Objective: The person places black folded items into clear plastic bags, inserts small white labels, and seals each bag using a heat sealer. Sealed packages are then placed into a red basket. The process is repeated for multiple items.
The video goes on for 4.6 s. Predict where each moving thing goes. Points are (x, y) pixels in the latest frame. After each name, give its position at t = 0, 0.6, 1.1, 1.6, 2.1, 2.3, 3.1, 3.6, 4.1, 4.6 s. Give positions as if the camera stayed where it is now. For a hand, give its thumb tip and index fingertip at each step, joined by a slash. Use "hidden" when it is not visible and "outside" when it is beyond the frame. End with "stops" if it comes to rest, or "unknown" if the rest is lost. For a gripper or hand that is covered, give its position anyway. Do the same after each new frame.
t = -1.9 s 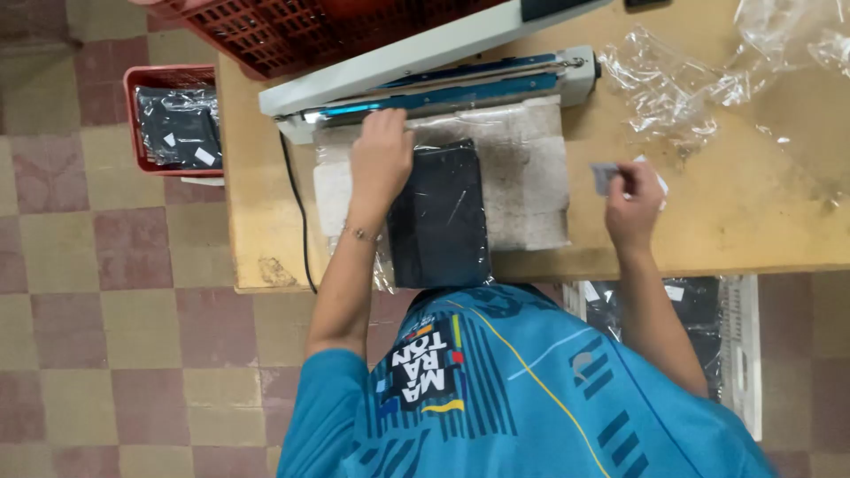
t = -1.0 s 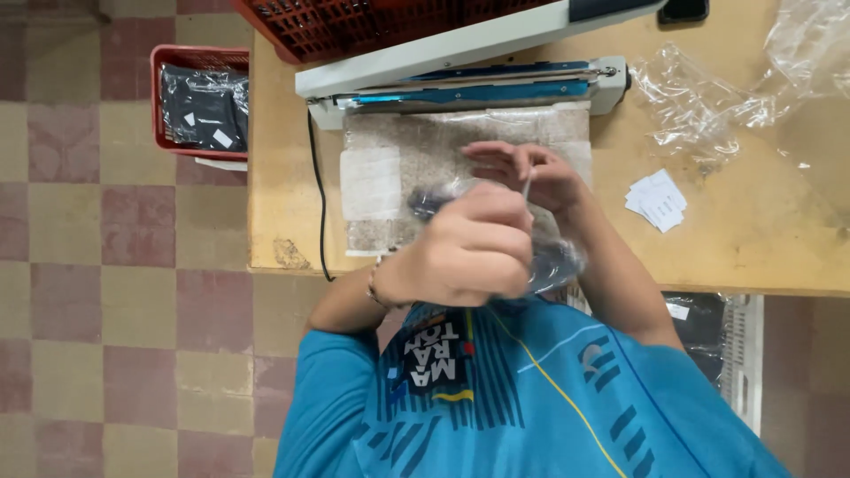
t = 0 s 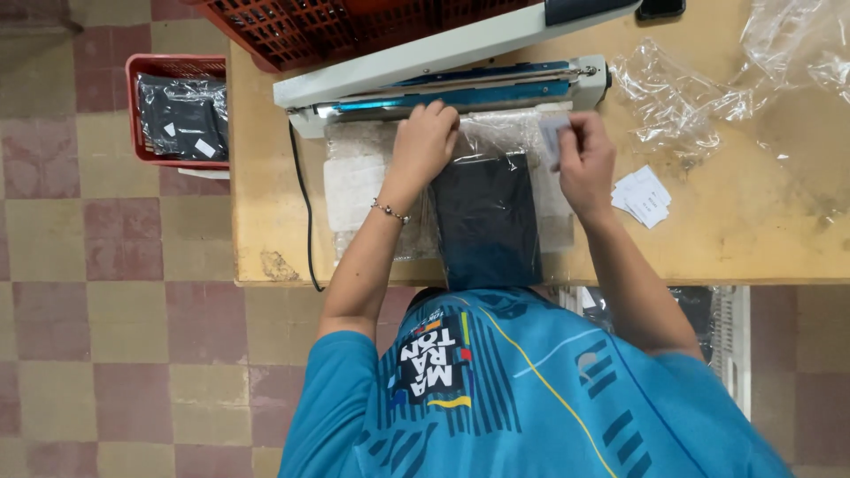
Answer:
black folded item in clear bag: (486, 212) (488, 213) (497, 224) (495, 214) (494, 218) (496, 267) (447, 215) (444, 187) (448, 170) (450, 171)
small white label: (554, 141) (518, 100) (491, 220) (495, 270) (495, 275) (485, 275) (452, 274) (443, 242) (450, 221) (452, 218)
left hand: (456, 135)/(450, 132) (462, 127)/(459, 124) (503, 149)/(499, 144) (485, 142)/(475, 126) (444, 168)/(437, 165) (420, 290)/(401, 296) (377, 127)/(361, 125) (393, 116)/(386, 123) (389, 106)/(377, 115) (386, 104)/(376, 117)
right hand: (562, 130)/(557, 130) (534, 88)/(527, 93) (483, 200)/(474, 206) (505, 140)/(537, 187) (566, 163)/(569, 154) (599, 256)/(624, 266) (516, 114)/(514, 92) (505, 89)/(509, 89) (513, 67)/(523, 83) (508, 71)/(521, 81)

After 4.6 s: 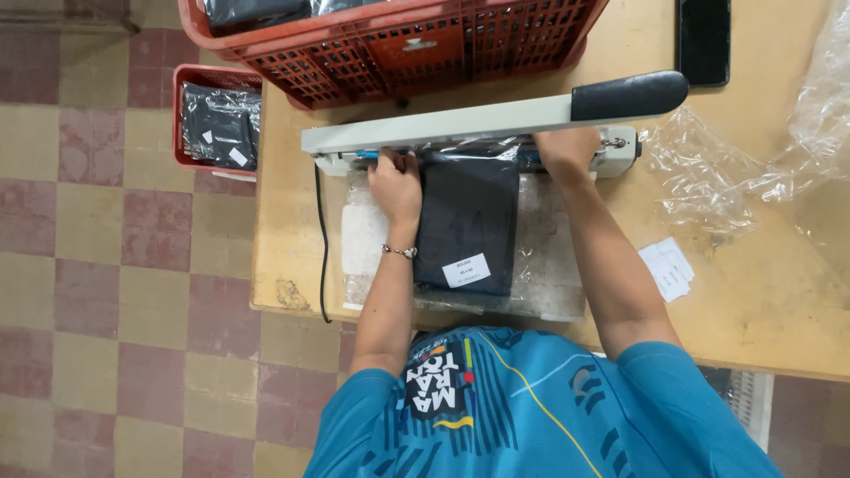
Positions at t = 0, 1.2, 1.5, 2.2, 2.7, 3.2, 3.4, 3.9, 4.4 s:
small white label: (465, 271) (470, 266) (469, 267) (464, 267) (479, 266) stops
heat sealer lever arm: (494, 118) (474, 124) (465, 138) (471, 137) stops
left hand: (410, 157)/(399, 170) (513, 222)/(506, 175) (513, 222)/(507, 173) (420, 213)/(413, 220) (438, 199)/(421, 199) (475, 199)/(458, 198) (465, 203)/(456, 200) (472, 203)/(461, 202) (461, 201)/(452, 199)
right hand: (537, 128)/(549, 138) (450, 109)/(484, 99) (463, 124)/(496, 119) (461, 127)/(496, 125) (462, 128)/(496, 109) stops

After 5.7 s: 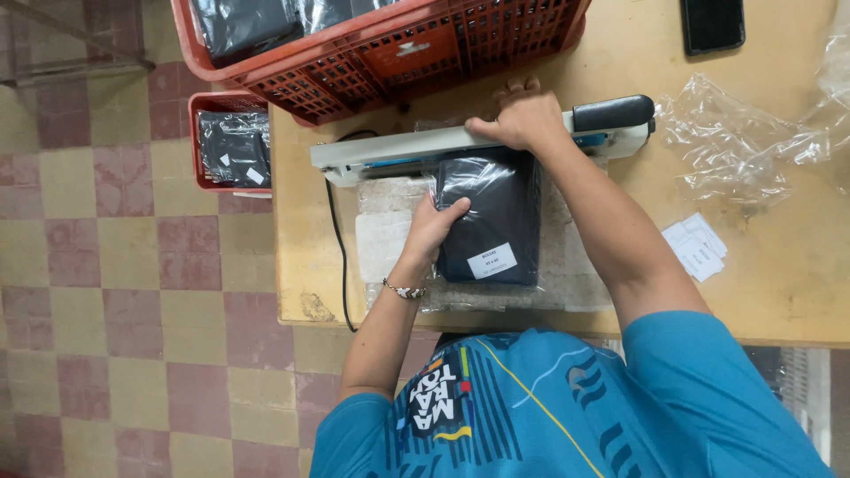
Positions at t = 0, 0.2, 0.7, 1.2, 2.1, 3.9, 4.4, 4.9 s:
black folded item in clear bag: (487, 222) (486, 221) (441, 235) (429, 261) (759, 419) hidden hidden hidden
small white label: (491, 262) (489, 261) (423, 276) (421, 316) (728, 443) hidden hidden hidden
small white label: hidden hidden hidden hidden hidden (696, 259) (708, 273) (705, 264)
left hand: (468, 200)/(462, 189) (466, 202)/(460, 188) (423, 216)/(422, 204) (404, 277)/(393, 236) (547, 288)/(552, 268) unknown
right hand: (466, 121)/(499, 104) (467, 120)/(496, 104) (465, 121)/(494, 104) (470, 115)/(488, 100) (782, 462)/(803, 475) (683, 265)/(707, 258) (692, 272)/(719, 270) (707, 269)/(720, 270)

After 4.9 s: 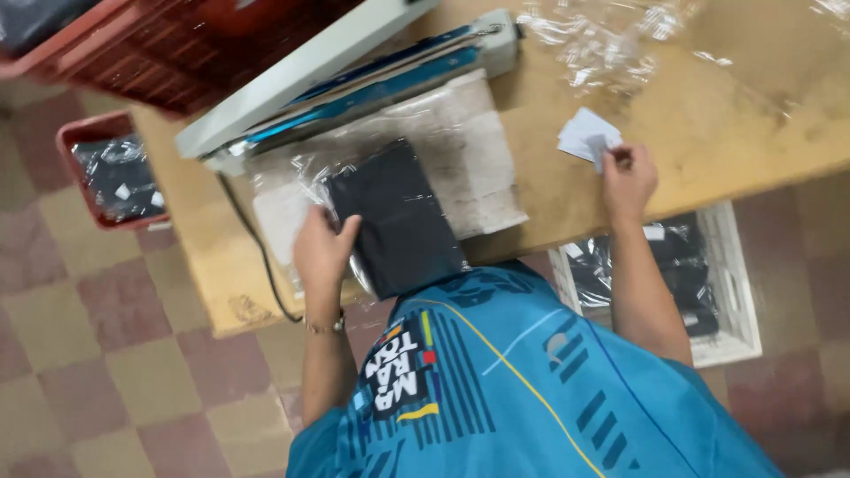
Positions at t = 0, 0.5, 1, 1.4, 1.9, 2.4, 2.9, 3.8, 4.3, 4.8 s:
black folded item in clear bag: (392, 216) (392, 204) (392, 204) (392, 204) (392, 204) (399, 215) (406, 229) (396, 241) (379, 240) (393, 221)
small white label: (602, 151) (602, 163) (605, 163) (608, 158) (578, 150) (442, 140) (397, 174) (404, 229) (374, 246) (393, 234)
clear plastic offcut strip: hidden hidden hidden hidden hidden hidden hidden hidden (422, 45) (559, 5)
left hand: (360, 218)/(332, 225) (594, 185)/(592, 159) (607, 183)/(598, 165) (596, 174)/(587, 168) (563, 158)/(552, 165) (357, 145)/(333, 130) (353, 159)/(343, 150) (361, 175)/(359, 165) (336, 170)/(317, 175) (298, 172)/(293, 169)
right hand: (605, 155)/(615, 152) (607, 166)/(616, 162) (600, 168)/(607, 161) (603, 166)/(611, 161) (565, 170)/(590, 143) (466, 139)/(464, 133) (417, 167)/(411, 167) (387, 228)/(392, 221) (395, 50)/(416, 33) (539, 35)/(546, 37)

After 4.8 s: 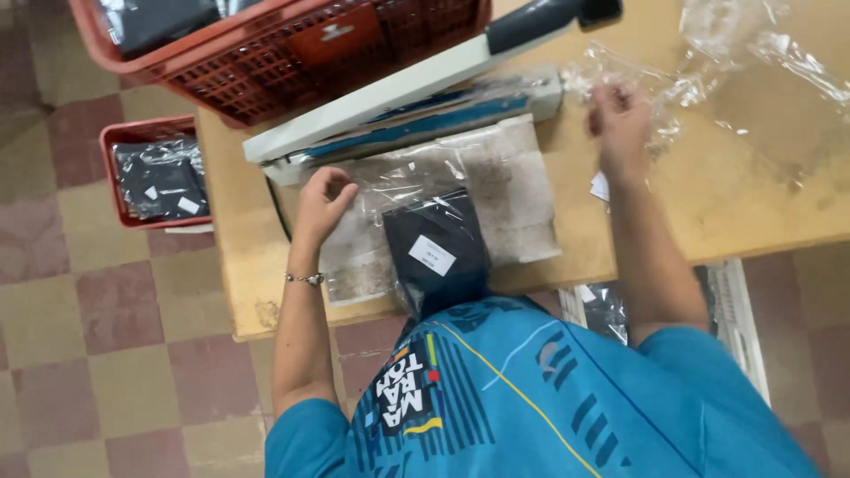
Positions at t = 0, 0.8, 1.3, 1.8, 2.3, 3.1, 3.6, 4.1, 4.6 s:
heat sealer lever arm: (418, 82) (418, 82) (418, 82) (418, 82) (418, 82) (418, 82) (414, 84) (414, 106) (410, 110)
black folded item in clear bag: (433, 243) (434, 247) (423, 255) (427, 228) (430, 204) (430, 202) (425, 199) (423, 196) (421, 194)
small white label: (432, 255) (431, 258) (413, 262) (415, 224) (415, 195) (416, 191) (412, 187) (412, 185) (407, 182)
left hand: (354, 187)/(349, 185) (357, 199)/(361, 198) (338, 176)/(341, 174) (349, 174)/(341, 172) (352, 152)/(343, 155) (351, 148)/(342, 154) (342, 142)/(338, 155) (346, 158)/(340, 162) (341, 152)/(336, 158)
right hand: (588, 95)/(593, 97) (451, 177)/(455, 169) (466, 154)/(464, 156) (461, 133)/(460, 133) (464, 103)/(470, 99) (460, 101)/(457, 100) (387, 51)/(408, 59) (402, 80)/(432, 83) (402, 95)/(437, 93)

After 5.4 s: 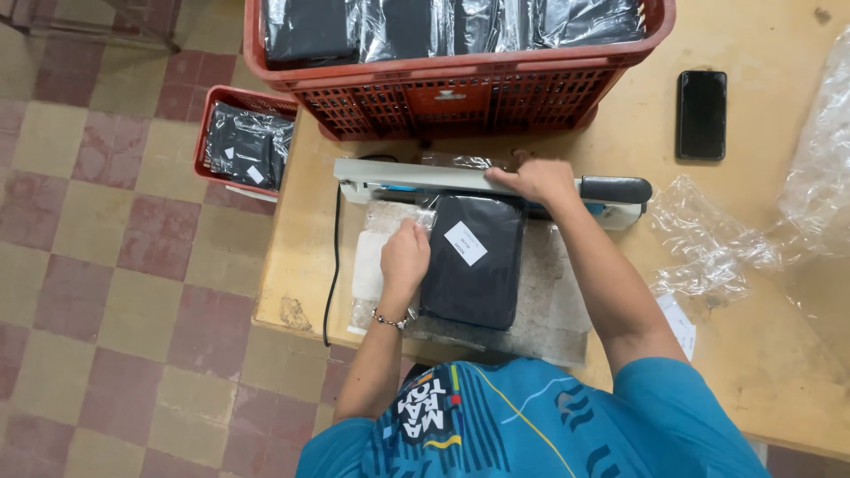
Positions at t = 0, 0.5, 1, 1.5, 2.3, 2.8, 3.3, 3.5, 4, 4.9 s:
heat sealer lever arm: (491, 181) (493, 182) (493, 184) (494, 185) (492, 185) (491, 184) (491, 184) (489, 183) (497, 183) (542, 193)
black folded item in clear bag: (473, 262) (475, 262) (476, 261) (476, 263) (473, 263) (471, 263) (470, 264) (459, 266) (424, 291) outside
small white label: (465, 243) (469, 243) (470, 242) (469, 246) (467, 244) (466, 244) (465, 247) (452, 246) (414, 290) outside
left hand: (423, 227)/(419, 237) (436, 232)/(431, 242) (471, 241)/(462, 230) (463, 240)/(461, 231) (457, 241)/(455, 230) (462, 243)/(453, 231) (461, 245)/(452, 232) (448, 245)/(441, 233) (410, 291)/(396, 267) (514, 334)/(521, 321)
right hand: (489, 172)/(517, 160) (489, 172)/(517, 159) (490, 171)/(520, 150) (489, 172)/(518, 154) (487, 173)/(516, 156) (487, 173)/(516, 158) (488, 172)/(516, 156) (489, 172)/(517, 154) (494, 167)/(522, 149) outside

